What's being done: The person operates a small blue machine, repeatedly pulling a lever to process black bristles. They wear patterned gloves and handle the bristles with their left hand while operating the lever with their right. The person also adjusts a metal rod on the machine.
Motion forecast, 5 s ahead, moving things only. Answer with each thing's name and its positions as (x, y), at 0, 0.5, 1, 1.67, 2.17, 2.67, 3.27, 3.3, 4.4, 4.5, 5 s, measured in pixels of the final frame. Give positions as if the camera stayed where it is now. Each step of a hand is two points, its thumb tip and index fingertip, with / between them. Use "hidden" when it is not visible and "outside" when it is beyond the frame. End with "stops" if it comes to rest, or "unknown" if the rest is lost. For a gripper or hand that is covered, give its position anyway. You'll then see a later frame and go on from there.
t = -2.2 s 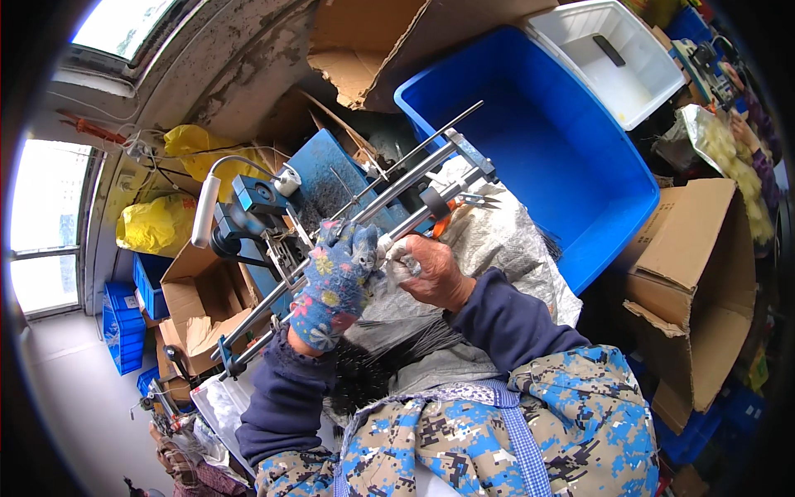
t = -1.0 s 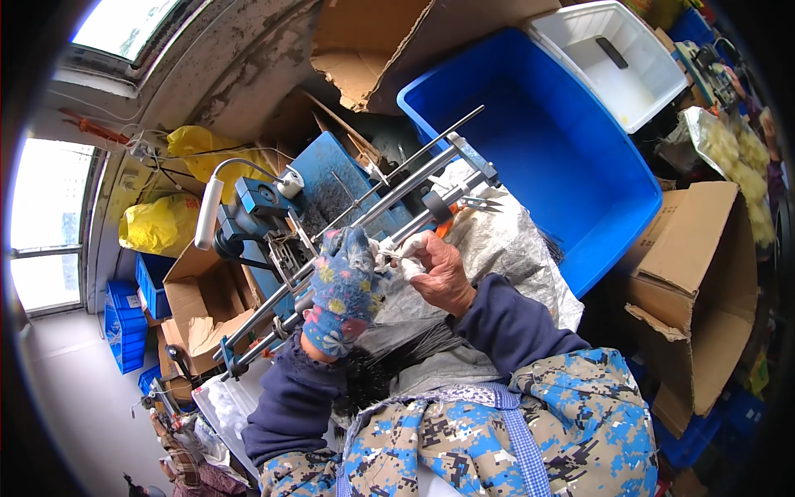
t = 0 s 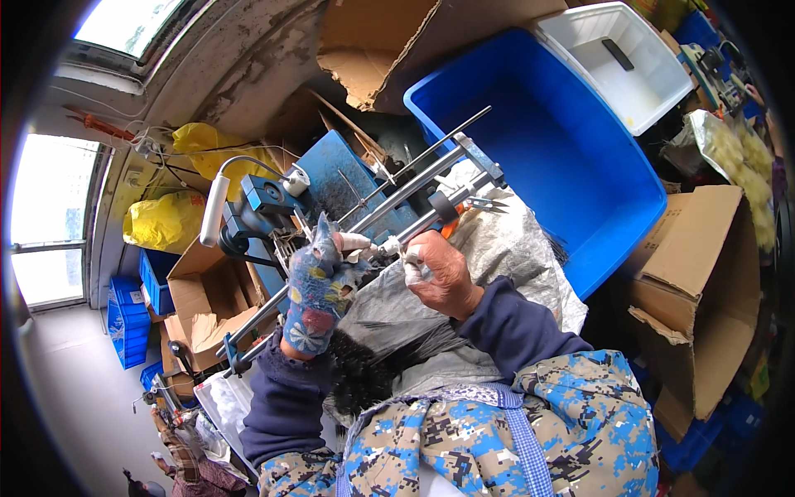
white cloth strip: (355, 242) (396, 266) (344, 269) (358, 264) (402, 254) (373, 244) (363, 225) (364, 224) (372, 227) stops
left hand: (358, 260)/(363, 243) (392, 296)/(404, 278) (356, 284)/(347, 277) (362, 284)/(354, 267) (387, 258)/(388, 234) (376, 260)/(380, 241) (367, 233)/(371, 240) (368, 231)/(371, 240) (373, 234)/(371, 241) (374, 234)/(373, 239) (374, 242)/(371, 235)
right hand: (410, 267)/(409, 256) (406, 276)/(390, 265) (410, 267)/(401, 264) (414, 268)/(397, 264) (410, 265)/(407, 250) (423, 270)/(412, 257) (404, 285)/(408, 284) (402, 292)/(405, 292) (409, 276)/(407, 271) (404, 281)/(403, 276) (406, 292)/(401, 270)

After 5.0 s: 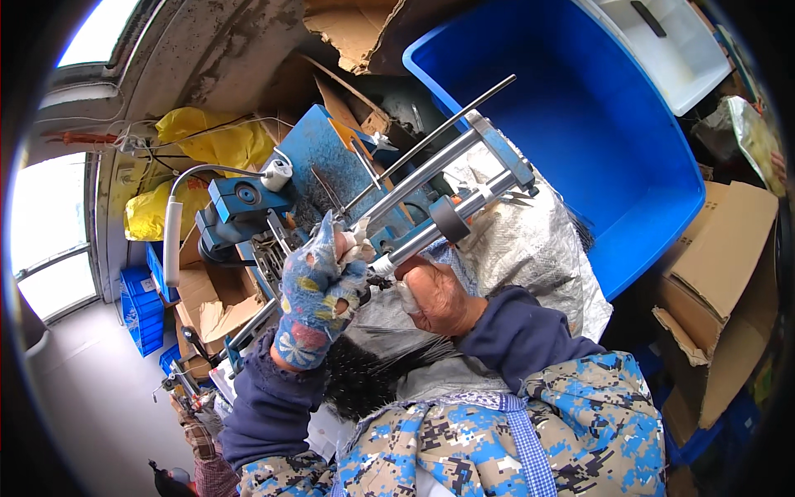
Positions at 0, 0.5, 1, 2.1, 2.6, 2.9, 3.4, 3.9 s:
white cloth strip: (358, 245) (353, 255) (353, 259) (354, 268) (381, 273) (416, 279) (414, 290) (405, 273)
left hand: (361, 257)/(357, 248) (351, 264)/(345, 250) (352, 267)/(350, 250) (363, 283)/(347, 270) (383, 306)/(380, 252) (395, 294)/(407, 263) (390, 303)/(397, 257) (385, 302)/(388, 248)
right hand: (407, 301)/(400, 279) (406, 273)/(396, 280) (407, 287)/(401, 269) (409, 283)/(400, 269) (422, 303)/(417, 293) (423, 298)/(420, 290) (425, 308)/(414, 292) (440, 291)/(436, 275)

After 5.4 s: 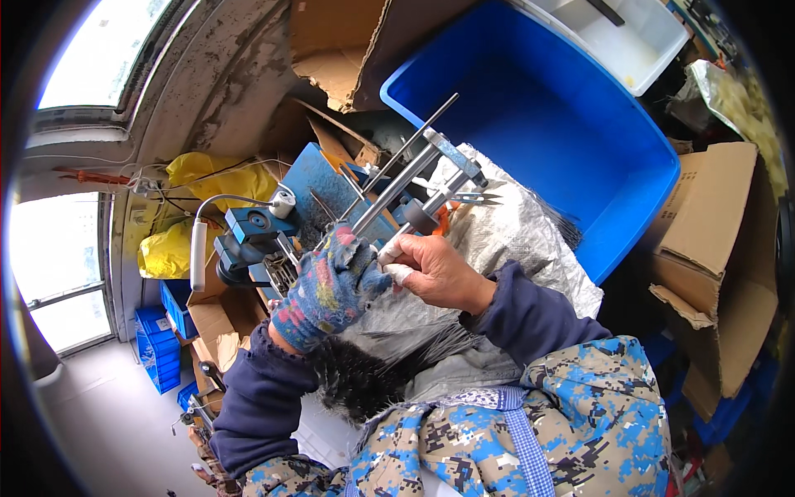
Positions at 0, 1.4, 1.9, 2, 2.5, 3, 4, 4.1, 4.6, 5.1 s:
white cloth strip: (389, 257) (372, 267) (362, 272) (369, 276) (371, 272) (361, 279) (357, 280) (357, 280) (386, 283) (373, 280)
left hand: (378, 284)/(372, 263) (367, 295)/(373, 283) (363, 298)/(358, 294) (367, 295)/(368, 293) (364, 288)/(371, 270) (352, 302)/(362, 278) (354, 289)/(360, 276) (354, 290)/(361, 277) (364, 282)/(365, 261) (367, 300)/(369, 280)
right hand: (389, 277)/(382, 267) (412, 278)/(398, 273) (425, 275)/(420, 271) (427, 280)/(421, 276) (398, 280)/(396, 281) (403, 297)/(398, 278) (407, 287)/(407, 278) (407, 286)/(408, 279) (391, 288)/(392, 273) (392, 289)/(390, 271)

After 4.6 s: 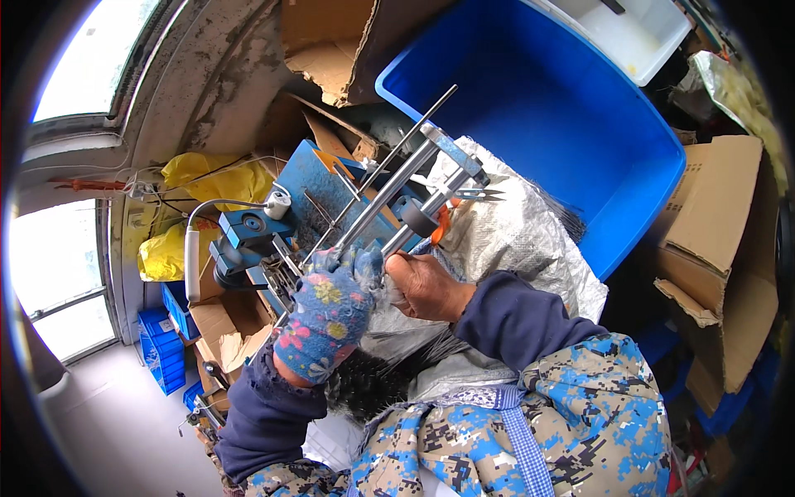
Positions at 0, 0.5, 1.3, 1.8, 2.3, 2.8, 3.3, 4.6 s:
white cloth strip: (386, 283) (373, 281) (386, 291) (385, 274) (368, 276) (368, 274) (367, 267) (369, 267)
left hand: (364, 284)/(363, 262) (367, 302)/(368, 283) (372, 290)/(373, 266) (367, 296)/(375, 281) (365, 294)/(378, 282) (361, 291)/(373, 281) (368, 278)/(364, 265) (376, 291)/(373, 269)
right hand: (392, 287)/(392, 273) (392, 288)/(390, 271) (396, 318)/(387, 299) (403, 278)/(387, 267) (409, 278)/(394, 263) (399, 284)/(385, 271) (387, 281)/(385, 271) (396, 282)/(388, 272)

